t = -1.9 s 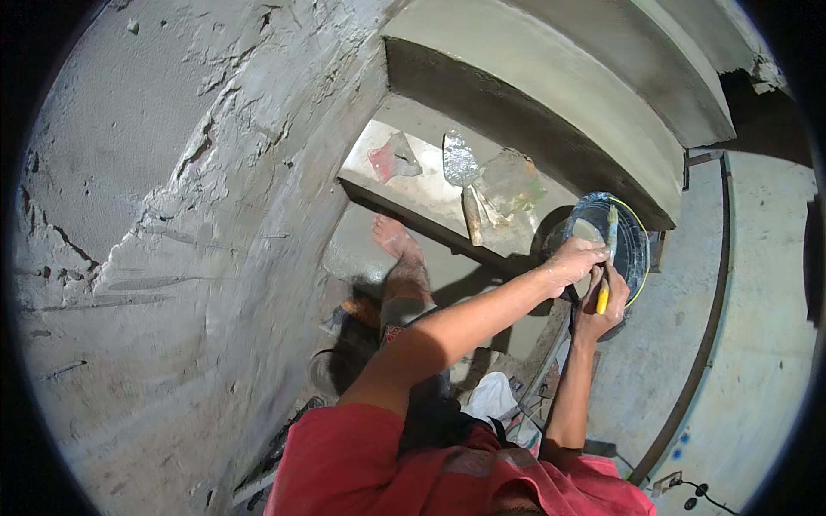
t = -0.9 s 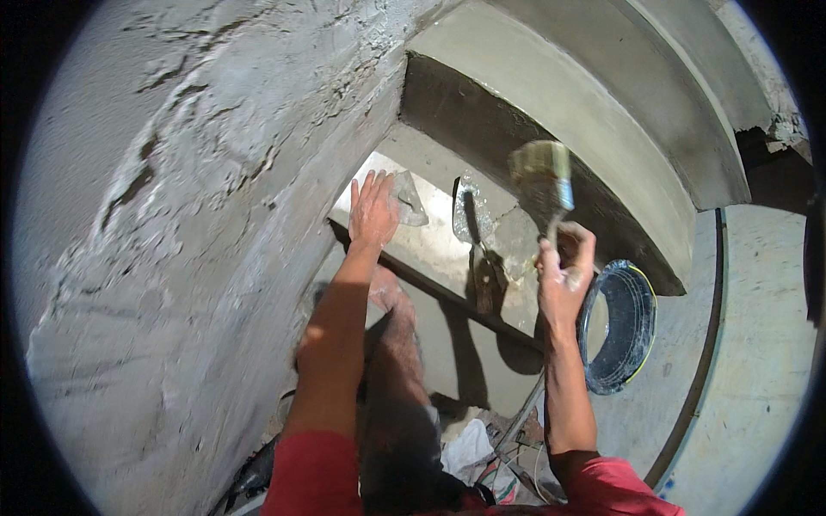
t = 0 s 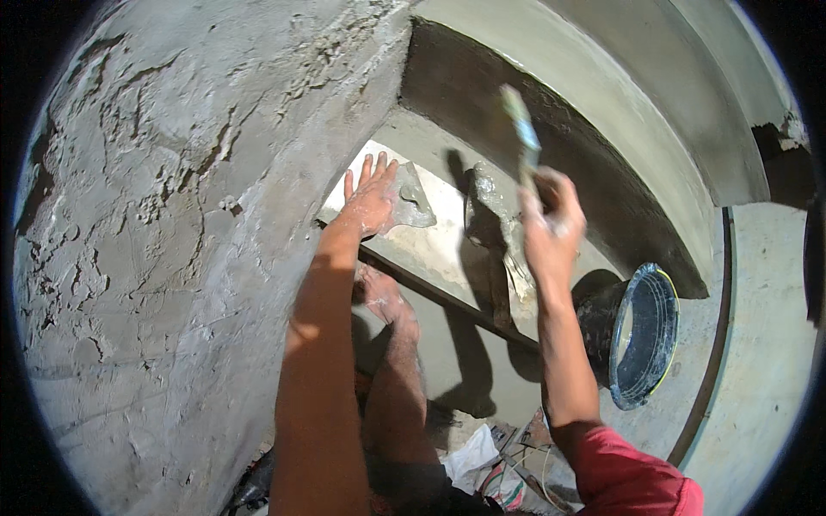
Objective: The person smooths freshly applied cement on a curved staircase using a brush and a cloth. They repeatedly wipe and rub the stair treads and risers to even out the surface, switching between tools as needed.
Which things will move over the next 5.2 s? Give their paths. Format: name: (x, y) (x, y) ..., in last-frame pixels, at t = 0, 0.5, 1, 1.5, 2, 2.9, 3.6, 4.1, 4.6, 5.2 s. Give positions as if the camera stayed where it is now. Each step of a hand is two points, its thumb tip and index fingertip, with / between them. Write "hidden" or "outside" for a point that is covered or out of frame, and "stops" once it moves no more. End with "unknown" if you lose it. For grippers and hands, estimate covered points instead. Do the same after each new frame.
wide paintbrush with yellow handle: (525, 133) (571, 139) (451, 67) (533, 97) (623, 200) (435, 104) (441, 111) (594, 258) (541, 195) (539, 256)
right hand: (527, 194)/(533, 175) (568, 189)/(573, 177) (465, 118)/(473, 105) (541, 153)/(544, 140) (603, 248)/(608, 236) (455, 146)/(461, 132) (459, 147)/(463, 136) (572, 288)/(580, 290) (520, 229)/(542, 220) (516, 311)/(542, 292)

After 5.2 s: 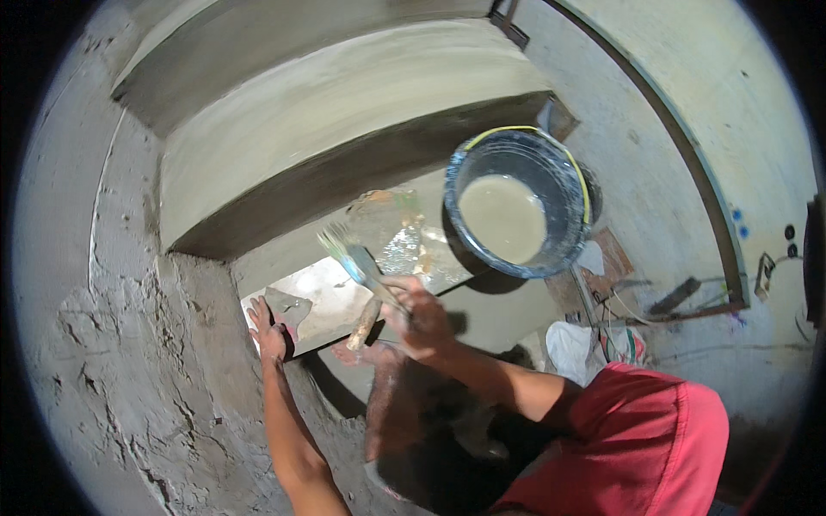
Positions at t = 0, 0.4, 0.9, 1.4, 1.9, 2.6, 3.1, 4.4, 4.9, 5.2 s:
wide paintbrush with yellow handle: (359, 266) (641, 227) (620, 343) (650, 359) (650, 372) hidden hidden hidden (591, 288) (534, 161)
black bucket with yellow handle: (514, 206) (514, 206) (484, 195) (513, 208) (648, 305) (618, 404) (581, 373) (546, 331) (559, 323) (559, 323)
left hand: (280, 330)/(259, 298) (292, 306)/(278, 279) (568, 185)/(535, 163) (516, 103)/(525, 115) (708, 269)/(689, 281) (634, 425)/(624, 425) (617, 398)/(599, 399) (444, 276)/(431, 256) (459, 216)/(450, 201) (458, 220)/(449, 200)
right hand: (386, 309)/(387, 281) (636, 263)/(638, 256) (614, 372)/(620, 363) (640, 383)/(640, 378) (642, 394)/(642, 391) (584, 437)/(583, 441) (600, 415)/(591, 414) (567, 338)/(562, 340) (589, 314)/(592, 308) (534, 207)/(532, 201)

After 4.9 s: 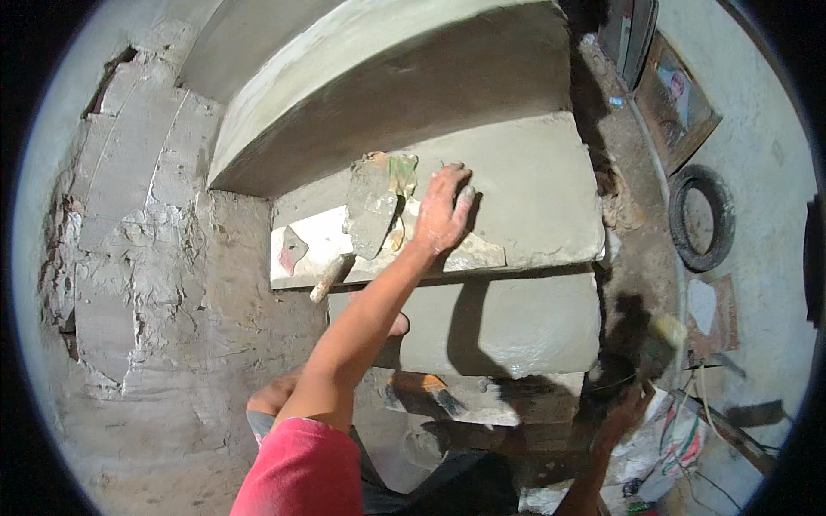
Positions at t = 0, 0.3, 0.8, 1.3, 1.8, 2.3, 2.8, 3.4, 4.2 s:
wide paintbrush with yellow handle: (656, 355) (571, 130) (311, 164) (562, 81) (267, 175) (505, 101) (388, 129) (499, 96) (557, 62)
left hand: (469, 194)/(466, 173) (472, 199)/(467, 172) (478, 203)/(469, 171) (483, 198)/(470, 167) (484, 203)/(473, 172) (487, 208)/(475, 175) (481, 211)/(473, 177) (467, 190)/(441, 156) (463, 191)/(441, 160)
right hand: (632, 389)/(644, 382) (553, 202)/(562, 192) (348, 191)/(355, 185) (550, 141)/(562, 135) (289, 210)/(300, 199) (522, 156)/(530, 143) (415, 174)/(432, 167) (485, 144)/(496, 140) (528, 117)/(541, 115)

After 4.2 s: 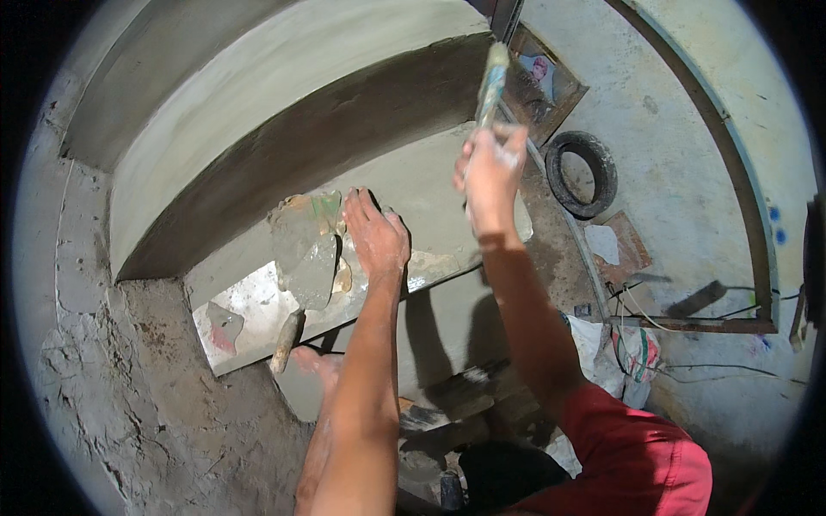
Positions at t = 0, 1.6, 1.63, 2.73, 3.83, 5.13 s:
wide paintbrush with yellow handle: (492, 85) (471, 34) (479, 30) (523, 10) (527, 13) (569, 129)
left hand: (387, 215)/(361, 190) (393, 222)/(367, 196) (393, 222)/(367, 196) (399, 221)/(370, 192) (402, 223)/(372, 194) (407, 210)/(377, 184)
right hand: (468, 136)/(478, 133) (538, 20)/(531, 11) (540, 16)/(534, 8) (575, 19)/(570, 10) (571, 10)/(572, 0) (611, 150)/(611, 139)

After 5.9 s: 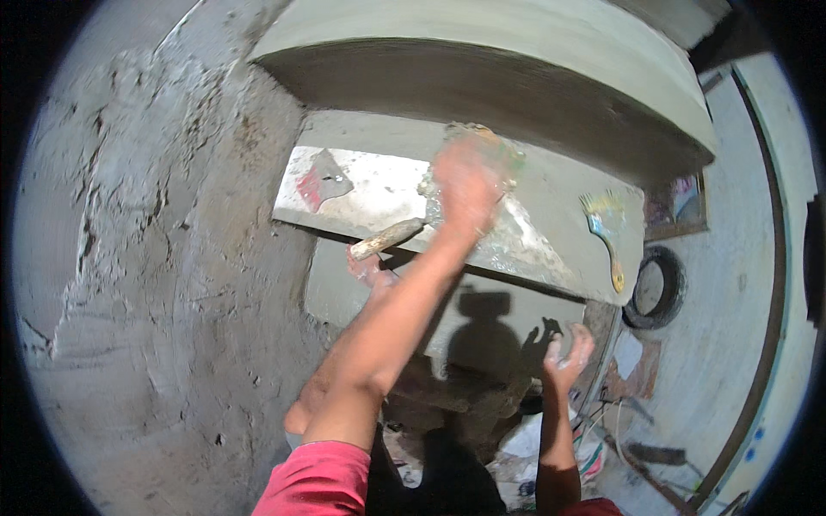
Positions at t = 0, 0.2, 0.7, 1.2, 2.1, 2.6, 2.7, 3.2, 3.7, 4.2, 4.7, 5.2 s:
cement-covered cloth pad: (484, 155) (478, 156) (505, 140) (525, 331) (582, 251) (588, 150) (589, 141) (600, 136) (617, 112) (643, 159) (641, 135) (644, 174)
left hand: (489, 184)/(478, 165) (441, 172)/(424, 160) (454, 161)/(458, 142) (487, 325)/(504, 331) (435, 166)/(452, 136) (557, 44)/(583, 32) (598, 37)/(620, 33) (608, 63)/(622, 55) (607, 61)/(622, 56) stops
right hand: (560, 339)/(573, 324) (529, 361)/(541, 346) (531, 369)/(540, 356) (591, 318)/(525, 292) (555, 242)/(559, 228) (555, 130)/(593, 141) (550, 123)/(590, 132) (586, 115)/(608, 126) (584, 102)/(615, 111) (625, 134)/(642, 132) (624, 122)/(638, 123) (631, 146)/(635, 156)

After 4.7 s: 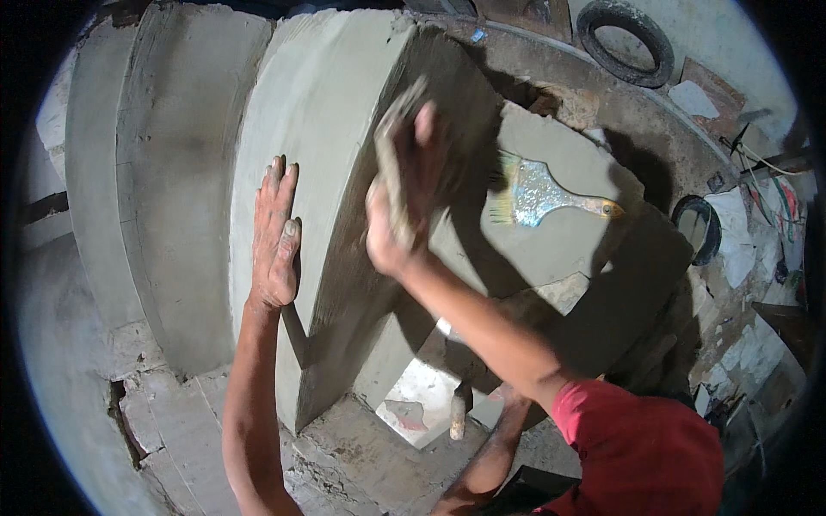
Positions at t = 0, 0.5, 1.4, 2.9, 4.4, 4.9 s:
cement-covered cloth pad: (400, 161) (464, 148) (427, 124) (621, 81) (404, 394) (495, 383)
left hand: (296, 234)/(289, 167) (297, 230)/(289, 167) (297, 232)/(290, 167) (309, 214)/(295, 157) (317, 194)/(300, 145) (319, 446)/(302, 413)
right hand: (383, 185)/(387, 142) (423, 157)/(443, 129) (396, 155)/(420, 111) (588, 122)/(604, 89) (405, 388)/(400, 365) (508, 353)/(488, 348)

